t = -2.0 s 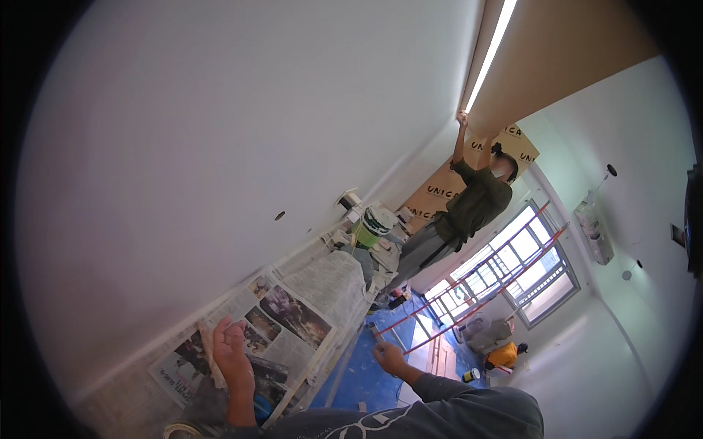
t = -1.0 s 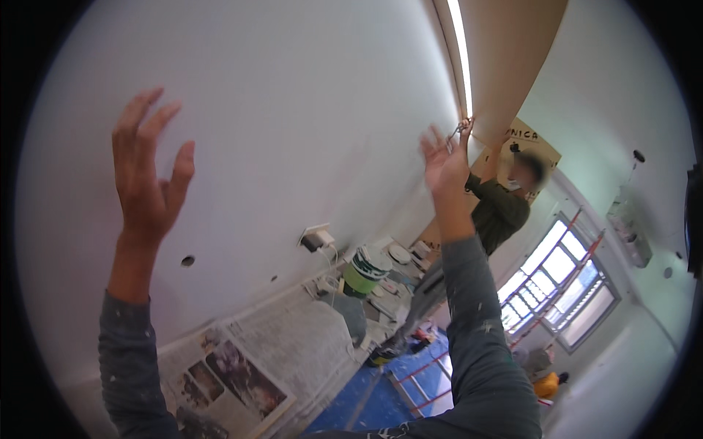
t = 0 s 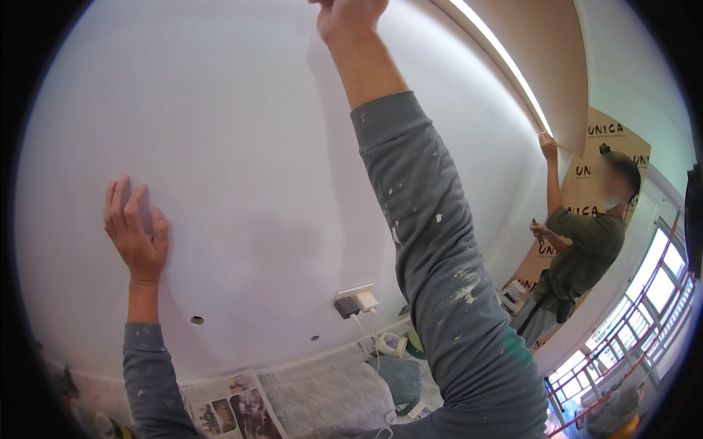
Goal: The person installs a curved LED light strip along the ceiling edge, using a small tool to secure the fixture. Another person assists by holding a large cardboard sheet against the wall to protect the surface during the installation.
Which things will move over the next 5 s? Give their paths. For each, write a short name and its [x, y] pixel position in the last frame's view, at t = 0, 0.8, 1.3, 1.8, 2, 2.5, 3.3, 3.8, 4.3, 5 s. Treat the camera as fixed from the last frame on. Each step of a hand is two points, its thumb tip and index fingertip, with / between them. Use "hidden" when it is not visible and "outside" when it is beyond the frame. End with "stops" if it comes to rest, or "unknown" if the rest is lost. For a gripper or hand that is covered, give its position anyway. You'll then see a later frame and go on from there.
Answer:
small thin metal pick tool: hidden hidden [482, 4] [485, 8] [472, 4] [481, 11] [477, 11] [463, 4] [476, 16] outside
right hand: outside [464, 2]/outside [481, 6]/[468, 6] [482, 10]/[474, 5] [473, 12]/[459, 5] [471, 11]/[459, 7] [476, 14]/[467, 15] [467, 13]/[460, 6] [473, 19]/[467, 11] [457, 6]/outside

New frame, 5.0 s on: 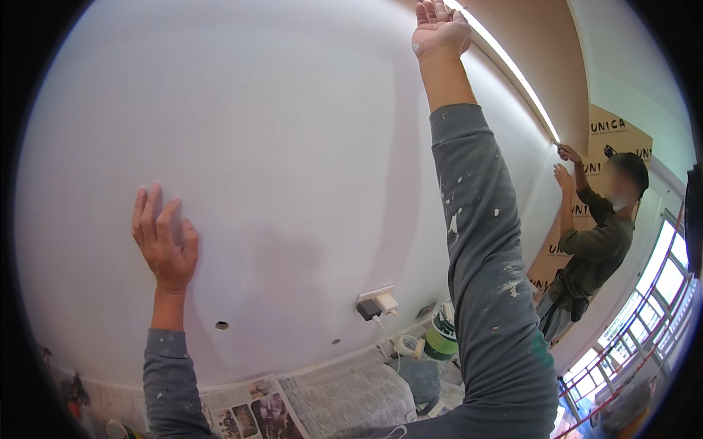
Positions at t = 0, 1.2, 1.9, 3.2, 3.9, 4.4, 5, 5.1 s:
small thin metal pick tool: [457, 10] [462, 5] hidden [142, 4] hidden hidden hidden hidden
right hand: [463, 19]/[452, 9] [468, 12]/[461, 4] outside [144, 9]/[153, 10] unknown

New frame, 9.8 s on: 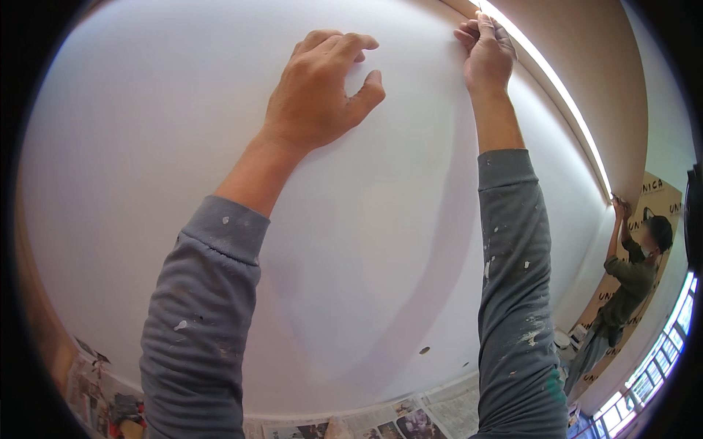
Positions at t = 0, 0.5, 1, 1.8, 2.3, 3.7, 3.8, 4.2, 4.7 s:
small thin metal pick tool: [480, 10] [482, 83] [483, 122] [484, 116] [481, 110] [479, 112] [478, 112] [469, 110] [465, 109]
left hand: [369, 72]/[374, 50] [451, 23]/[434, 13] outside [450, 8]/[447, 9] outside outside outside outside outside
right hand: [485, 18]/[474, 15] [487, 95]/[474, 96] [484, 136]/[481, 133] [482, 129]/[480, 130] [480, 120]/[478, 120] [479, 125]/[475, 126] [478, 125]/[473, 126] [471, 124]/[465, 124] [468, 122]/[463, 125]

